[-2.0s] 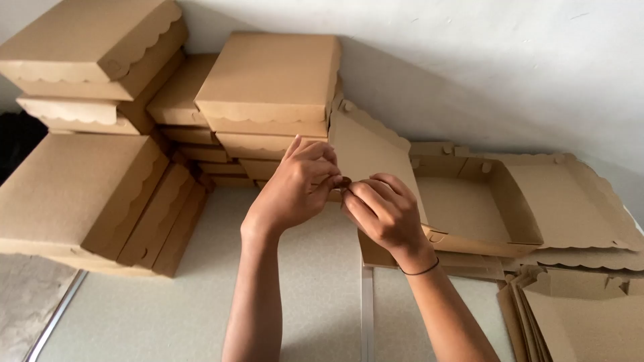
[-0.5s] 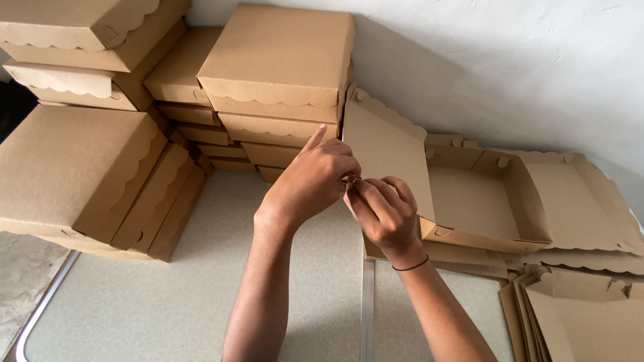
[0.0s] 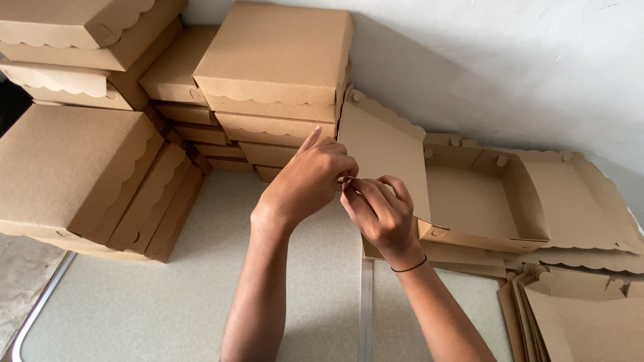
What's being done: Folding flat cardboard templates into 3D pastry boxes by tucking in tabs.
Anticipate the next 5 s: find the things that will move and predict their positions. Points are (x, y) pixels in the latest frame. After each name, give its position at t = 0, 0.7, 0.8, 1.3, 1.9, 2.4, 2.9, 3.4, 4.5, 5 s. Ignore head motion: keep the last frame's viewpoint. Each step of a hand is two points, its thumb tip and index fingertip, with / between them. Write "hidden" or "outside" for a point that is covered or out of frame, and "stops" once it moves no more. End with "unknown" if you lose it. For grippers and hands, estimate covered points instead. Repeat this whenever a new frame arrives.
kraft pastry box with scalloped lid: (440, 191) (443, 190) (444, 190) (444, 190) (442, 189) (444, 190) (452, 200) (460, 209) (480, 210) (477, 202)
left hand: (336, 180)/(346, 184) (335, 176)/(342, 183) (336, 177)/(343, 183) (337, 173)/(340, 182) (344, 168)/(351, 177) (341, 174)/(367, 166) (344, 187)/(373, 173) (348, 174)/(384, 173) (321, 144)/(333, 135) (356, 152)/(350, 168)
right hand: (347, 184)/(346, 192) (346, 182)/(345, 188) (348, 181)/(347, 188) (347, 187)/(345, 184) (350, 181)/(350, 193) (350, 186)/(350, 200) (351, 195)/(350, 202) (363, 197)/(360, 199) (389, 190)/(383, 180) (574, 196)/(561, 187)

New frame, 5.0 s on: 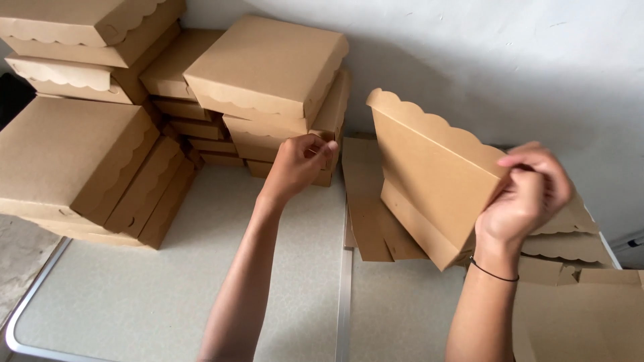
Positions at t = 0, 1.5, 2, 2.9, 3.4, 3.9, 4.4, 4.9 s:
kraft pastry box with scalloped lid: (438, 186) (468, 180) (479, 188) (454, 176) (449, 162) (431, 153) (420, 153) (408, 167)
left hand: (336, 144)/(331, 159) (354, 143)/(278, 102) (335, 147)/(301, 127) (411, 193)/(436, 170) (394, 146)/(411, 141) (384, 137)/(396, 140) (405, 151)/(416, 150) (412, 155)/(420, 152)
right hand: (513, 178)/(503, 171) (606, 192)/(588, 202) (618, 209)/(619, 220) (425, 160)/(445, 149) (401, 167)/(422, 175) (392, 168)/(394, 172) (426, 159)/(427, 163) (424, 151)/(425, 158)

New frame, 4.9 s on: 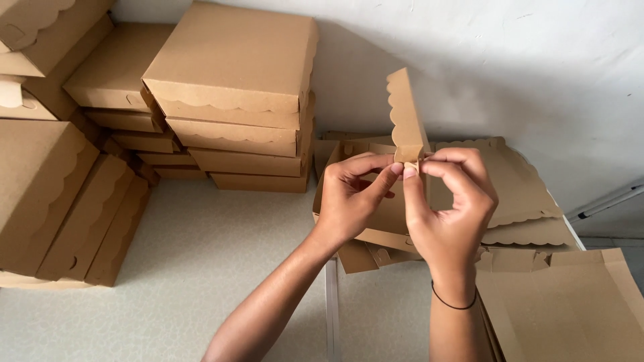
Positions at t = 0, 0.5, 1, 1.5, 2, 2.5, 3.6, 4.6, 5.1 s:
kraft pastry box with scalloped lid: (397, 181) (394, 182) (389, 193) (389, 193) (385, 193) (388, 195) (389, 202) (388, 203) (392, 208)
left hand: (400, 167)/(408, 163) (400, 167)/(413, 166) (391, 158)/(397, 160) (394, 162)/(399, 164) (392, 161)/(398, 167) (390, 158)/(396, 165) (405, 189)/(405, 198) (426, 218)/(422, 229) (419, 201)/(423, 207)
right hand: (414, 163)/(416, 172) (419, 161)/(416, 172) (413, 166)/(409, 173) (408, 165)/(405, 175) (405, 166)/(403, 174) (403, 161)/(403, 166) (390, 206)/(406, 168) (410, 230)/(418, 209) (415, 204)/(416, 177)

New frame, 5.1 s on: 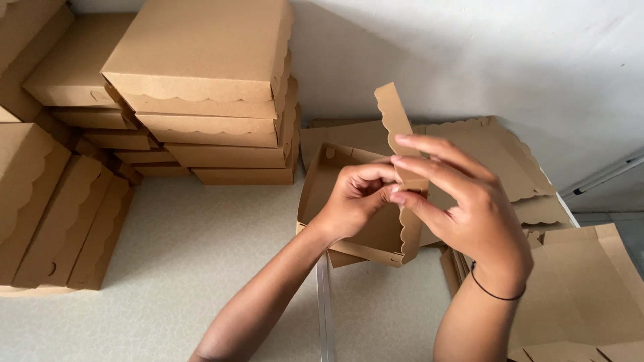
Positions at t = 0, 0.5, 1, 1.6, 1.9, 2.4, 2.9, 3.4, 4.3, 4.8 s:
kraft pastry box with scalloped lid: (372, 196) (378, 180) (358, 167) (384, 170) (381, 187) (372, 192) (386, 156) (383, 147) stops
left hand: (401, 187)/(405, 193) (433, 149)/(432, 152) (419, 139)/(429, 136) (324, 126)/(335, 87) (318, 138)/(337, 127) (288, 210)/(324, 167) (342, 154)/(324, 142) (345, 155)/(334, 162) (342, 164)/(341, 168) (345, 166)/(324, 156)
right hand: (394, 190)/(394, 162) (437, 148)/(438, 123) (428, 134)/(433, 111) (472, 135)/(475, 100) (431, 208)/(436, 170) (412, 201)/(434, 180) (411, 175)/(449, 180) (413, 170)/(436, 185) (418, 172)/(434, 182) (413, 170)/(436, 170)

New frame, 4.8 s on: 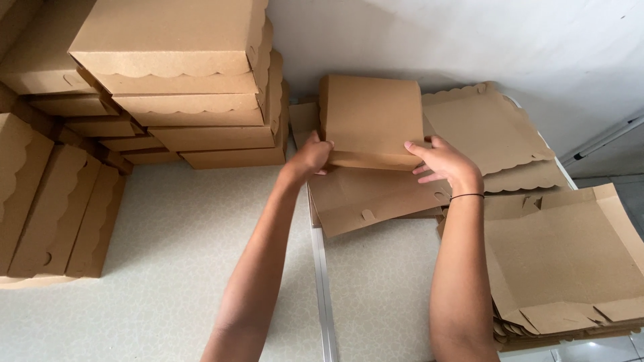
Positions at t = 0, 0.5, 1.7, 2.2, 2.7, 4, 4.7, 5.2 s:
kraft pastry box with scalloped lid: (371, 121) (387, 102) (397, 72) (403, 51) (319, 20) outside outside outside
left hand: (337, 141)/(316, 133) (342, 115)/(320, 104) (347, 93)/(322, 91) (381, 118)/(356, 100) (309, 137)/(267, 86) outside outside outside
right hand: (405, 140)/(429, 140) (424, 140)/(433, 125) (433, 95)/(440, 93) (469, 85)/(447, 78) (460, 102)/(444, 97) (407, 154)/(395, 119) stops

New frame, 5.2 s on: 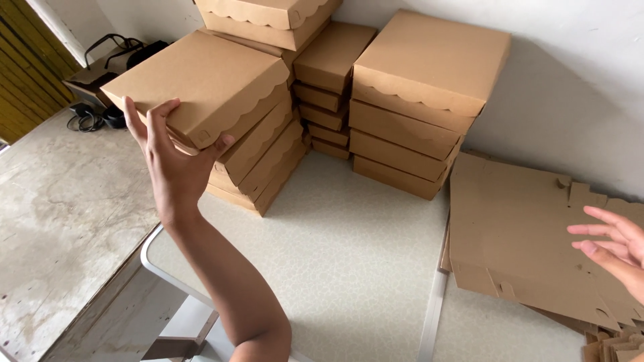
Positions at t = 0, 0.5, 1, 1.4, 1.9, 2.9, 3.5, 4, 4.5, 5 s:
kraft pastry box with scalloped lid: (199, 88) (304, 101) (304, 101) (304, 101) (304, 101) (304, 101) (304, 101) hidden hidden hidden
flat kraft cardboard box template: (558, 241) (558, 241) (627, 251) (628, 239) (611, 240) (610, 240) outside (623, 238) (619, 238) (616, 237)
left hand: (234, 134)/(181, 106) (264, 111)/(169, 65) (473, 237)/(495, 217) (464, 253)/(481, 221) (460, 234)/(461, 232) (461, 213)/(455, 197) (518, 195)/(520, 211) (519, 195)/(530, 189) (518, 197)/(530, 192) (514, 198)/(527, 196)
right hand: (588, 245)/(585, 207) (479, 289)/(487, 221) (469, 306)/(464, 224) (481, 232)/(474, 236) (491, 239)/(481, 240) (525, 241)/(523, 247) (515, 217)/(520, 217) (526, 214)/(535, 217) (517, 209)/(514, 208) (515, 209)/(511, 210)

